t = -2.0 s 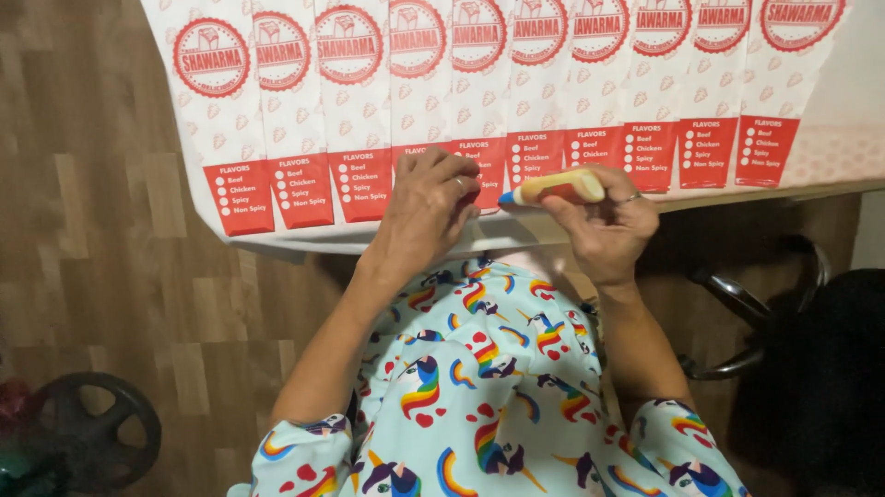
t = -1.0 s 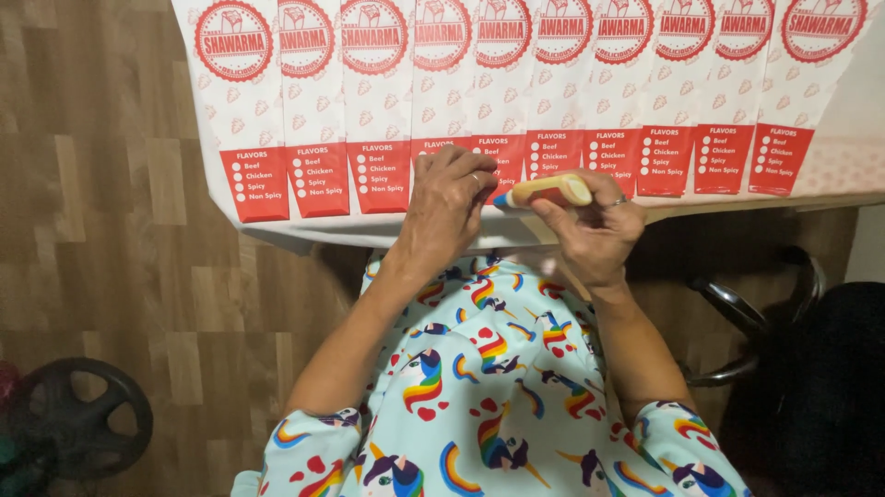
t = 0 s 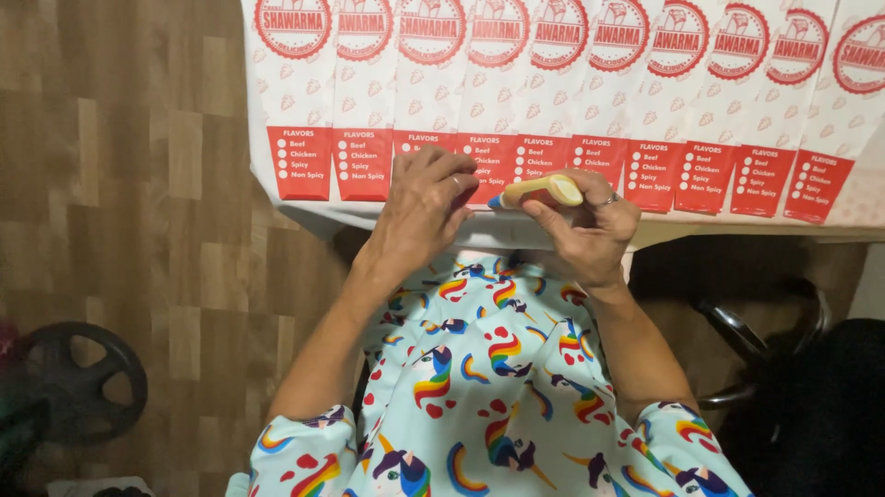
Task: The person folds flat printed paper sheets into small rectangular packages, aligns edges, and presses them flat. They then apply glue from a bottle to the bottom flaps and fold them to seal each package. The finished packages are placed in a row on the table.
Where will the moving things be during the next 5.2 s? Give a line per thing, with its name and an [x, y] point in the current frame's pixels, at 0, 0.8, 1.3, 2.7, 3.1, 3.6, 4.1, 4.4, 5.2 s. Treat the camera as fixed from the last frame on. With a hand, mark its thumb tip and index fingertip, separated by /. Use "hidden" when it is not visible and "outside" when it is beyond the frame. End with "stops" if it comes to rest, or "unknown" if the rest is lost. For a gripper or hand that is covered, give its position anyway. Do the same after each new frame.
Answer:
glue bottle with blue tip: [539, 192] [535, 194] [562, 195] [434, 192] [466, 191] [362, 194] [350, 191] [378, 190] [340, 195]
left hand: [469, 213]/[475, 187] [477, 189]/[478, 186] [449, 181]/[462, 179] [406, 190]/[420, 185] [389, 183]/[411, 180] [359, 210]/[355, 182] [356, 211]/[353, 181] [359, 196]/[355, 178] [289, 169]/[291, 164]
right hand: [515, 202]/[542, 180] [512, 202]/[539, 181] [540, 198]/[571, 177] [438, 198]/[459, 173] [473, 195]/[495, 171] [389, 197]/[404, 169] [378, 193]/[388, 166] [409, 188]/[424, 161] [388, 189]/[402, 165]

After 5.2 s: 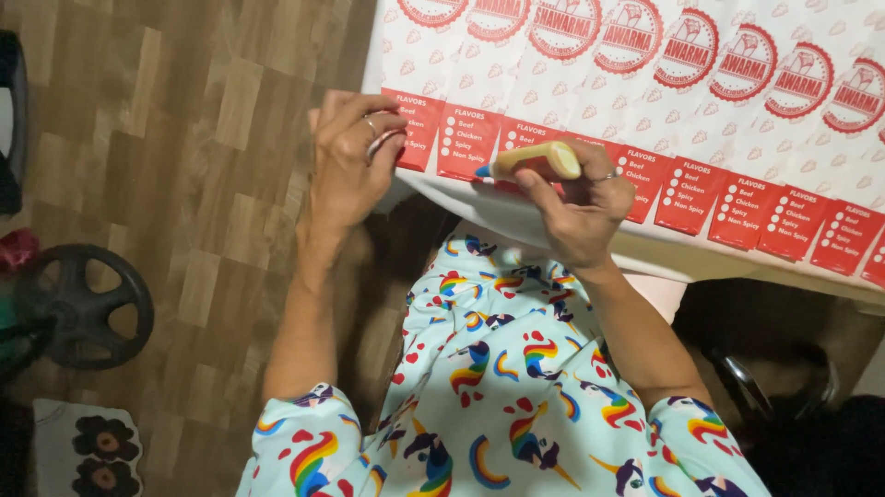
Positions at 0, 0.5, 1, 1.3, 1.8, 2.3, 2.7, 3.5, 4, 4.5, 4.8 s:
glue bottle with blue tip: [534, 162] [432, 144] [455, 146] [453, 149] [415, 146] [411, 129] [810, 170] outside stops
left hand: [401, 134]/[405, 129] [390, 174]/[393, 137] [391, 169]/[392, 138] [396, 159]/[393, 138] [377, 161]/[391, 140] [357, 151]/[393, 137] [419, 132]/[437, 121] outside [857, 261]/[884, 250] [862, 247]/[877, 255] [851, 239]/[869, 244]
right hand: [515, 171]/[540, 149] [417, 158]/[435, 129] [443, 158]/[461, 131] [449, 159]/[468, 132] [401, 157]/[415, 130] [401, 145]/[420, 112] [807, 162]/[874, 158] outside outside outside outside

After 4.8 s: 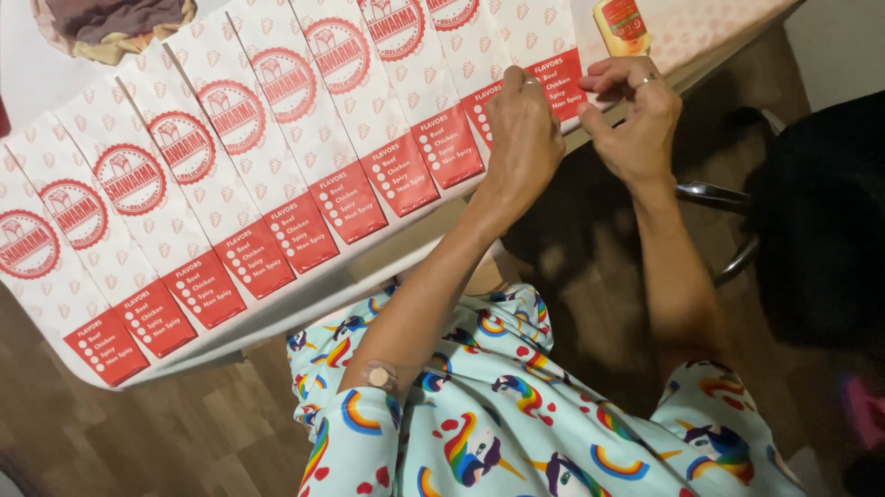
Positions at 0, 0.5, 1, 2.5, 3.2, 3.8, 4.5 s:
red and white shawarma paper package: [470, 50] [470, 50] [470, 50] [473, 64] stops
left hand: [533, 120]/[538, 119] [549, 107]/[543, 97] [531, 119]/[539, 101] [503, 159]/[490, 165] [490, 150]/[488, 158] [480, 152]/[487, 148] [483, 153]/[490, 143]
right hand: [581, 101]/[596, 92] [583, 89]/[595, 82] [555, 98]/[591, 81] [530, 146]/[528, 140] [526, 138]/[529, 137] [506, 129]/[532, 111] [515, 127]/[524, 114]

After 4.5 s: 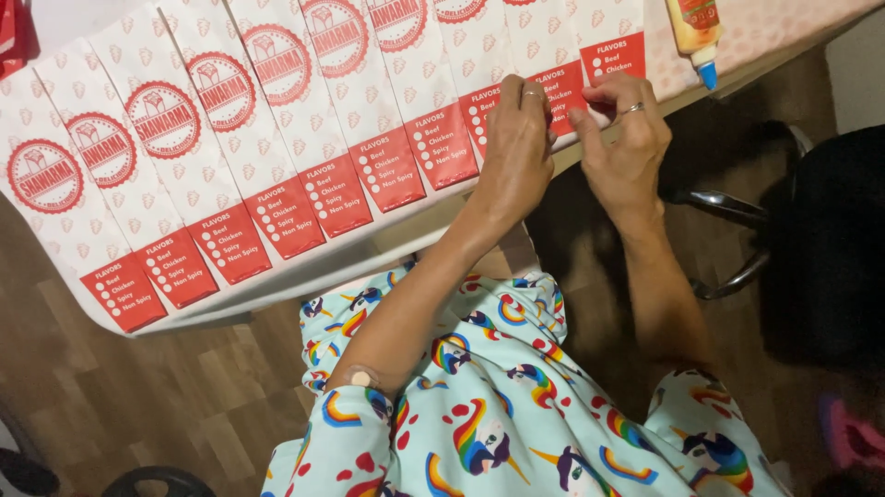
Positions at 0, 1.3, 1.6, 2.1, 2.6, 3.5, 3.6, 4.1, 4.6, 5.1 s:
red and white shawarma paper package: [542, 39] [540, 20] stops
red and white shawarma paper package: [474, 52] [481, 59] [482, 58] [481, 59] [482, 58] [473, 33] stops
red and white shawarma paper package: [419, 72] [419, 72] [419, 72] [419, 72] [419, 72] [408, 68] [406, 65] stops
left hand: [533, 132]/[545, 121] [500, 161]/[493, 153] [502, 162]/[497, 156] [491, 153]/[486, 152] [486, 157]/[485, 146] [435, 185]/[430, 173] [434, 186]/[428, 176] [434, 186]/[428, 176] [439, 189]/[433, 180] [438, 195]/[433, 186]
right hand: [576, 107]/[590, 93] [521, 159]/[520, 147] [523, 157]/[524, 149] [526, 138]/[535, 144] [518, 125]/[526, 121] [452, 187]/[443, 166] [453, 187]/[444, 166] [462, 180]/[457, 167] [458, 178]/[451, 168] [464, 178]/[459, 171]

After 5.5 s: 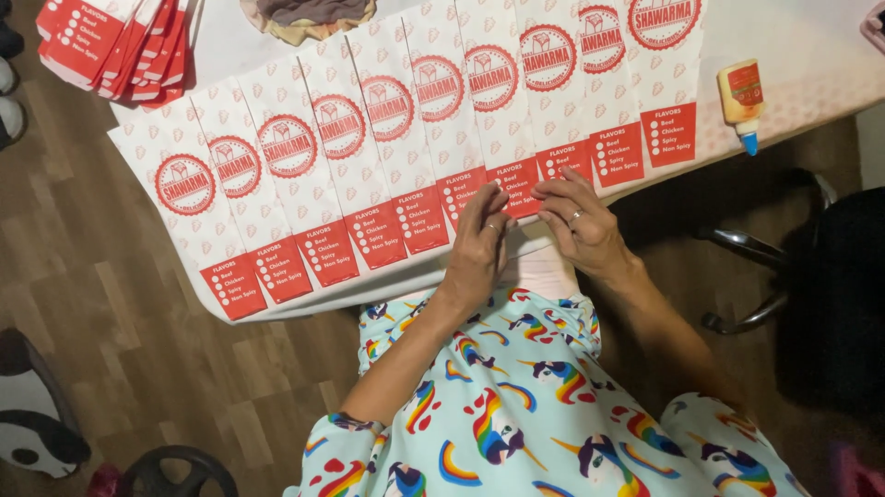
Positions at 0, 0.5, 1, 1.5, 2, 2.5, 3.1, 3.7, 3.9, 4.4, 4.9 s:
left hand: [511, 219]/[505, 218] [510, 212]/[500, 210] [508, 213]/[503, 206] [506, 216]/[507, 206] [469, 308]/[428, 303] [419, 290]/[379, 284] [337, 209]/[314, 201] [352, 217]/[336, 207] [353, 237]/[339, 225] [452, 241]/[443, 216] [466, 237]/[467, 219]
right hand: [534, 209]/[538, 207] [526, 204]/[542, 193] [535, 196]/[538, 190] [529, 198]/[529, 194] [529, 198]/[526, 195] [526, 201]/[526, 199] [526, 201]/[524, 195] [526, 200]/[526, 191] [522, 207]/[525, 196] [514, 212]/[514, 201] [481, 236]/[473, 217]

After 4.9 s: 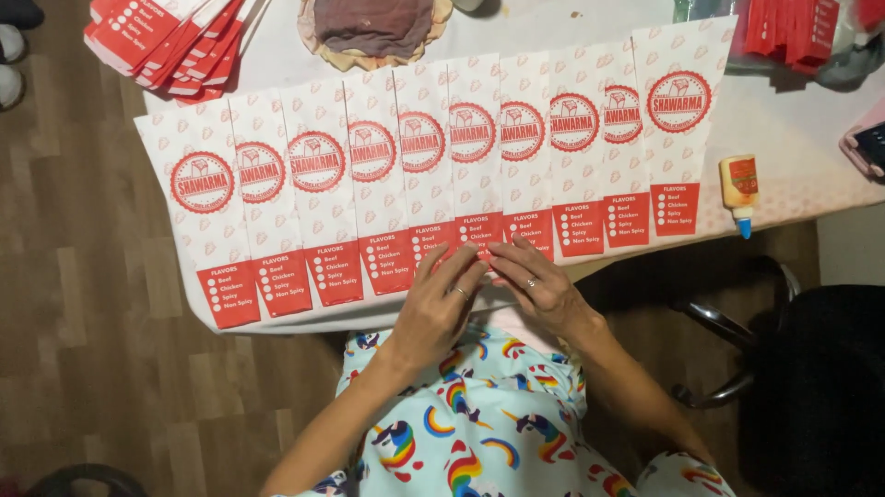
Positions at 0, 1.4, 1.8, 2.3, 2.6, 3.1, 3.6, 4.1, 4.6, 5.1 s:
red and white shawarma paper package: [422, 170] [422, 170] [422, 170] [422, 170] [422, 170] [423, 182] [425, 182] [424, 184] [419, 186] [412, 190]
left hand: [483, 277]/[487, 260] [477, 271]/[468, 276] [465, 271]/[464, 270] [469, 270]/[473, 260] [445, 290]/[448, 281] [427, 299]/[422, 285] [425, 289]/[420, 293] [419, 284]/[410, 283] [417, 281]/[417, 273] [374, 308]/[363, 289]
right hand: [493, 279]/[489, 258] [491, 269]/[501, 267] [499, 264]/[500, 260] [500, 268]/[497, 264] [494, 274]/[486, 266] [448, 294]/[440, 283] [448, 284]/[451, 285] [435, 281]/[442, 266] [450, 278]/[440, 267] [391, 306]/[383, 288]

